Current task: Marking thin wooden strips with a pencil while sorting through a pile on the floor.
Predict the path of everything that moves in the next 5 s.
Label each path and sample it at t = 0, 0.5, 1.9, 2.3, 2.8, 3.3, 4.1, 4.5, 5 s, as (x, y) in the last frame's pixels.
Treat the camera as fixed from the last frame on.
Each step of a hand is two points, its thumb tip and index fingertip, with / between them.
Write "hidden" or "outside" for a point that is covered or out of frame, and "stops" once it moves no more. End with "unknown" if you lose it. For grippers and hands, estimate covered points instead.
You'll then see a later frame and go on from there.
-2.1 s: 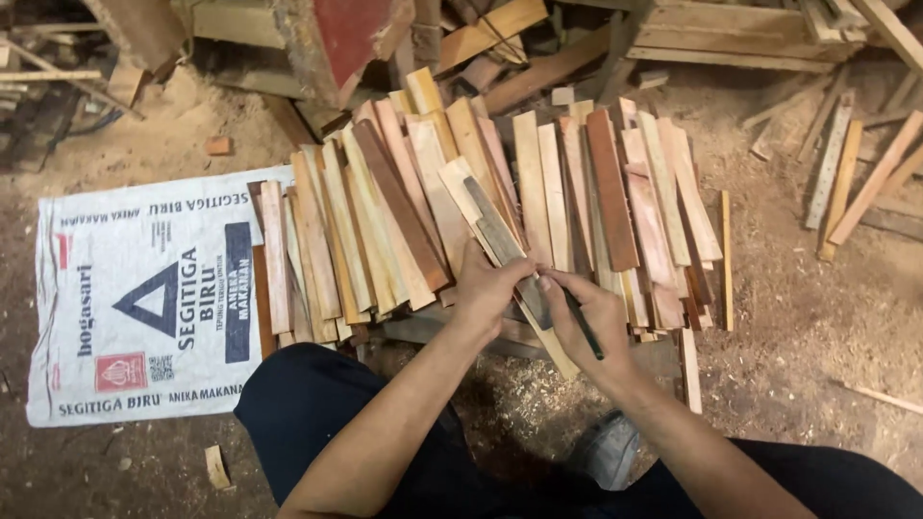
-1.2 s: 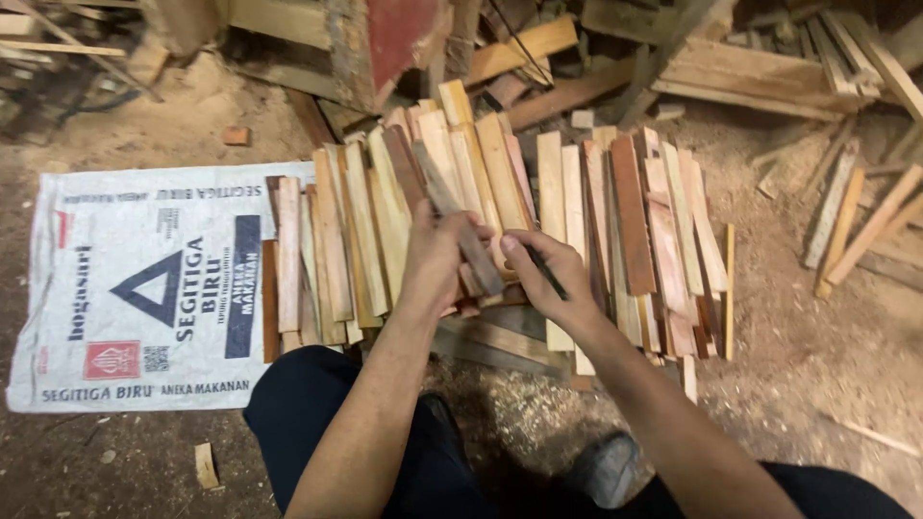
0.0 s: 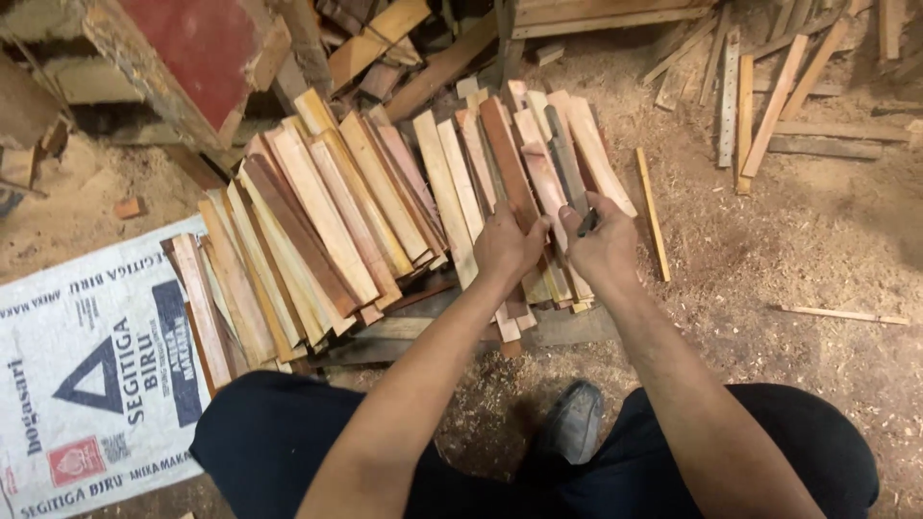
green pencil: (587, 223) (562, 241) (477, 308) (499, 270) (558, 315) (561, 309) (570, 275) (590, 285) (555, 280)
dark grey notched template strip: (568, 166) (526, 166) (398, 268) (412, 277) (445, 289) (427, 279) (363, 253) (429, 287) (477, 302)
pale pink wooden strip: (545, 187) (464, 182) (378, 261) (390, 264) (431, 272) (414, 263) (364, 243) (430, 275) (483, 294)
left hand: (548, 224)/(514, 219) (505, 258)/(495, 237) (439, 281)/(434, 245) (455, 293)/(451, 258) (503, 322)/(483, 323) (475, 316)/(473, 278) (389, 263)/(385, 227) (454, 307)/(453, 273) (492, 338)/(494, 327)
right hand: (563, 213)/(583, 199) (539, 228)/(549, 209) (455, 290)/(447, 266) (469, 269)/(463, 233) (481, 267)/(455, 268) (480, 272)/(457, 283) (502, 254)/(488, 275) (518, 235)/(498, 234) (500, 247)/(488, 267)

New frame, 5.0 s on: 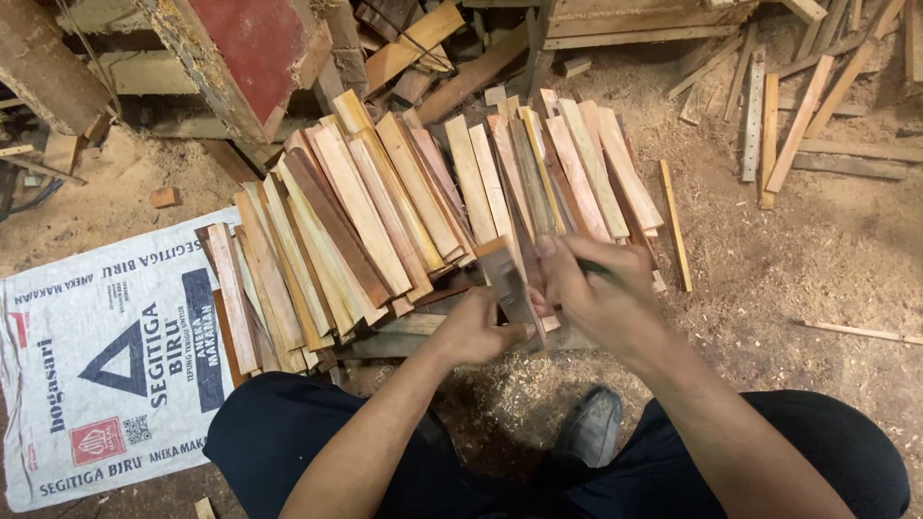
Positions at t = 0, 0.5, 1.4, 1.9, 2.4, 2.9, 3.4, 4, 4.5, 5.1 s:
green pencil: (598, 271) (515, 295) (561, 268) (600, 236) (626, 235) (608, 231) (529, 292) (697, 223) (596, 302) (607, 289)
dark grey notched template strip: (512, 296) (428, 259) (528, 221) (573, 195) (599, 167) (583, 157) (466, 251) (446, 242) (493, 281) (476, 272)
pale pink wooden strip: (519, 288) (426, 239) (348, 220) stops
tan wooden strip with brown end: hidden hidden hidden hidden (502, 213) (466, 227) (471, 239) (468, 237) (503, 268) (485, 261)
left hand: (526, 330)/(528, 320) (444, 256)/(421, 250) (502, 259)/(496, 237) (516, 279)/(515, 253) (471, 215)/(460, 204) (444, 223)/(442, 203) (507, 266)/(496, 232) (450, 244)/(447, 218) (543, 321)/(532, 314) (506, 282)/(501, 256)
right hand: (548, 238)/(532, 258) (477, 274)/(472, 263) (528, 271)/(535, 254) (579, 245)/(587, 240) (591, 226)/(603, 211) (578, 217)/(591, 199) (508, 273)/(505, 250) (671, 177)/(640, 157) (528, 264)/(501, 262) (540, 261)/(526, 283)

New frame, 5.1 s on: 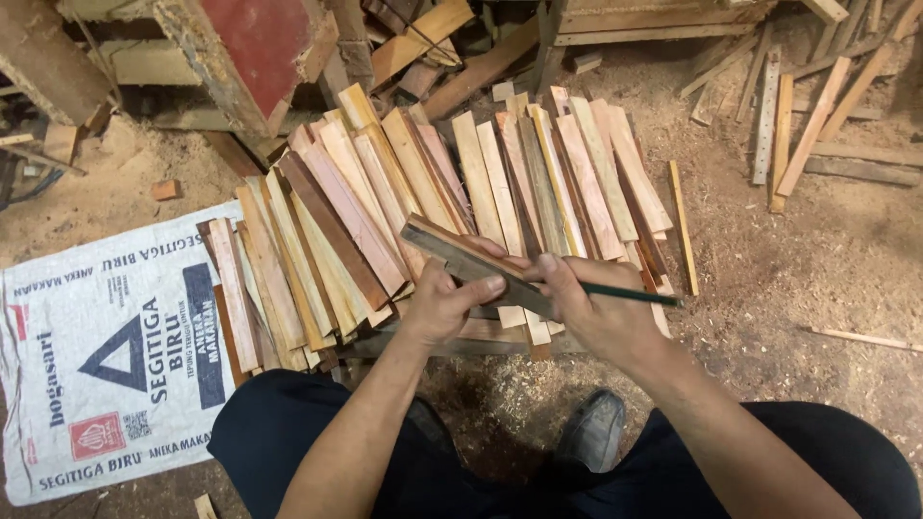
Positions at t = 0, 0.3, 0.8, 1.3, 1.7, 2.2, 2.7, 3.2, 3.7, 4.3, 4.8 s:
green pencil: (613, 291) (617, 275) (637, 281) (545, 292) (457, 231) (590, 257) (632, 242) (595, 312) (588, 298) (554, 313) (617, 310)
dark grey notched template strip: (479, 270) (461, 255) (434, 242) (455, 267) (385, 242) (562, 184) (586, 189) (512, 235) (513, 219) (473, 254) (481, 259)
tan wooden strip with brown end: (487, 258) (471, 244) (448, 234) (472, 263) (421, 203) (425, 191) (425, 191) hidden hidden hidden hidden
light beige wooden strip: hidden hidden hidden hidden hidden hidden hidden (462, 232) (457, 238) (468, 241) (484, 247)
left hand: (509, 281)/(504, 254) (491, 269)/(486, 235) (440, 243)/(436, 218) (463, 258)/(443, 242) (378, 226)/(369, 219) (507, 263)/(494, 238) (505, 263)/(502, 248) (497, 269)/(493, 230) (499, 253)/(495, 247) (516, 274)/(513, 241) (537, 304)/(535, 275)
right hand: (545, 260)/(530, 282) (547, 253)/(532, 277) (571, 249)/(555, 274) (499, 273)/(492, 268) (428, 223)/(432, 215) (567, 245)/(582, 241) (589, 241)/(602, 224) (539, 290)/(552, 256) (546, 276)/(559, 246) (518, 293)/(522, 266) (542, 259)/(521, 242)

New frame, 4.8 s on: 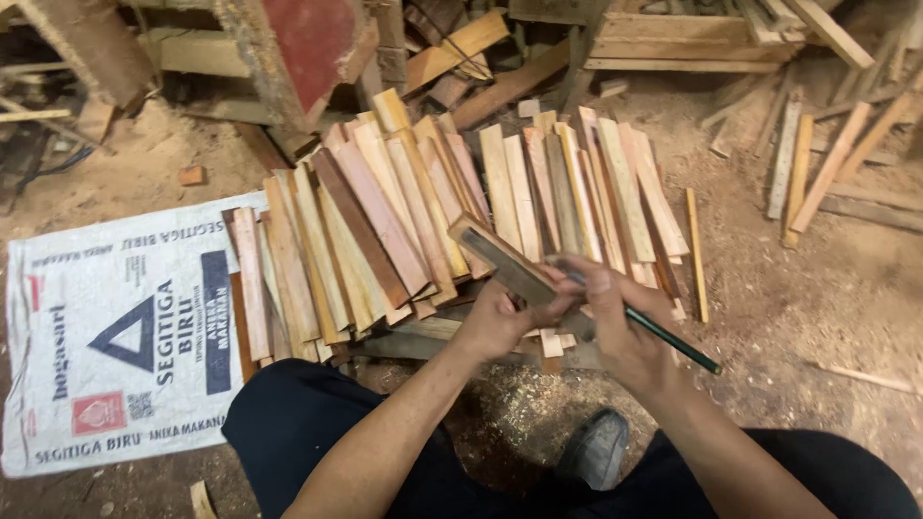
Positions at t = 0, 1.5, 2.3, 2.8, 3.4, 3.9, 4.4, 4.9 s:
green pencil: (649, 324) (721, 298) (587, 314) (482, 278) (590, 277) (570, 295) (579, 277) (632, 247)
dark grey notched template strip: (508, 267) (544, 297) (496, 265) (431, 224) (467, 218) (470, 220) (505, 235) (518, 251)
light beige wooden strip: (511, 255) (547, 292) (489, 268) (422, 218) (429, 190) stops
left hand: (562, 315)/(560, 285) (564, 330)/(564, 312) (530, 286)/(516, 269) (443, 253)/(426, 240) (480, 250)/(470, 229) (484, 253)/(476, 236) (505, 263)/(502, 251) (514, 273)/(520, 242)
right hand: (576, 269)/(554, 252) (635, 251)/(605, 258) (541, 289)/(535, 274) (463, 256)/(454, 244) (567, 265)/(581, 255) (558, 281)/(570, 273) (556, 256)/(567, 242) (616, 246)/(635, 231)

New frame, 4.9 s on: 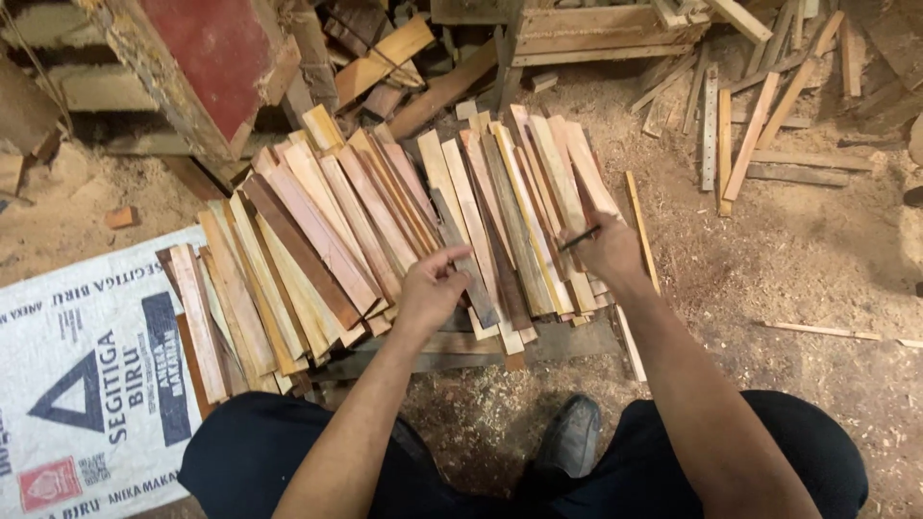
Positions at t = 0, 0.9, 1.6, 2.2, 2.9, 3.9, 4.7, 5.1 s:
green pencil: (580, 238) (539, 279) (581, 281) (504, 312) (500, 310) (500, 313) (562, 288) (568, 307)
dark grey notched template strip: (464, 257) (480, 215) (512, 222) (444, 259) (432, 260) (427, 258) (459, 272) (473, 281)
wide whitish wooden strip: hidden (450, 246) (459, 241) (439, 247) (430, 250) (424, 246) (451, 263) (467, 273)
left hand: (462, 279)/(465, 247) (468, 255)/(483, 256) (474, 280)/(470, 250) (469, 290)/(459, 243) (465, 275)/(455, 244) (463, 273)/(454, 248) (477, 282)/(465, 255) (518, 324)/(511, 307)
right hand: (564, 239)/(581, 222) (497, 284)/(491, 282) (532, 258)/(524, 247) (490, 297)/(490, 260) (493, 289)/(491, 268) (490, 288)/(492, 268) (518, 258)/(506, 231) (500, 260)/(473, 267)

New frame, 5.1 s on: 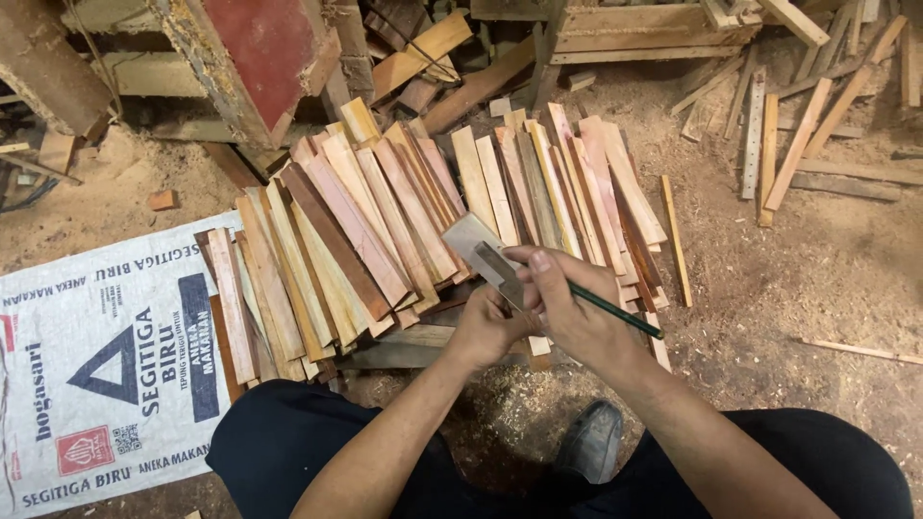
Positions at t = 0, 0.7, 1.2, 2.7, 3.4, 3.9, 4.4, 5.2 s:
green pencil: (603, 304) (597, 292) (628, 283) (505, 322) (471, 299) (607, 261) (612, 259) (570, 307)
dark grey notched template strip: (502, 274) (475, 260) (423, 233) (441, 264) (400, 227) (589, 204) (590, 203) (499, 224)
wide whitish wooden strip: (493, 267) (466, 253) (413, 226) (441, 261) (379, 213) (403, 212) stops
olive-brown wooden strip: (538, 195) (538, 195) (538, 195) (538, 195) (538, 195) (538, 195) (540, 208) (475, 225)
left hand: (545, 319)/(539, 303) (513, 296)/(508, 279) (443, 235)/(427, 217) (456, 270)/(443, 264) (405, 238)/(405, 227) (551, 291)/(539, 279) (532, 272)/(535, 267) (530, 308)/(529, 276)
right hand: (536, 253)/(507, 258) (531, 260)/(513, 279) (557, 265)/(542, 281) (476, 286)/(467, 276) (427, 290)/(443, 256) (583, 266)/(594, 255) (592, 256)/(601, 247) (525, 281)/(533, 253)

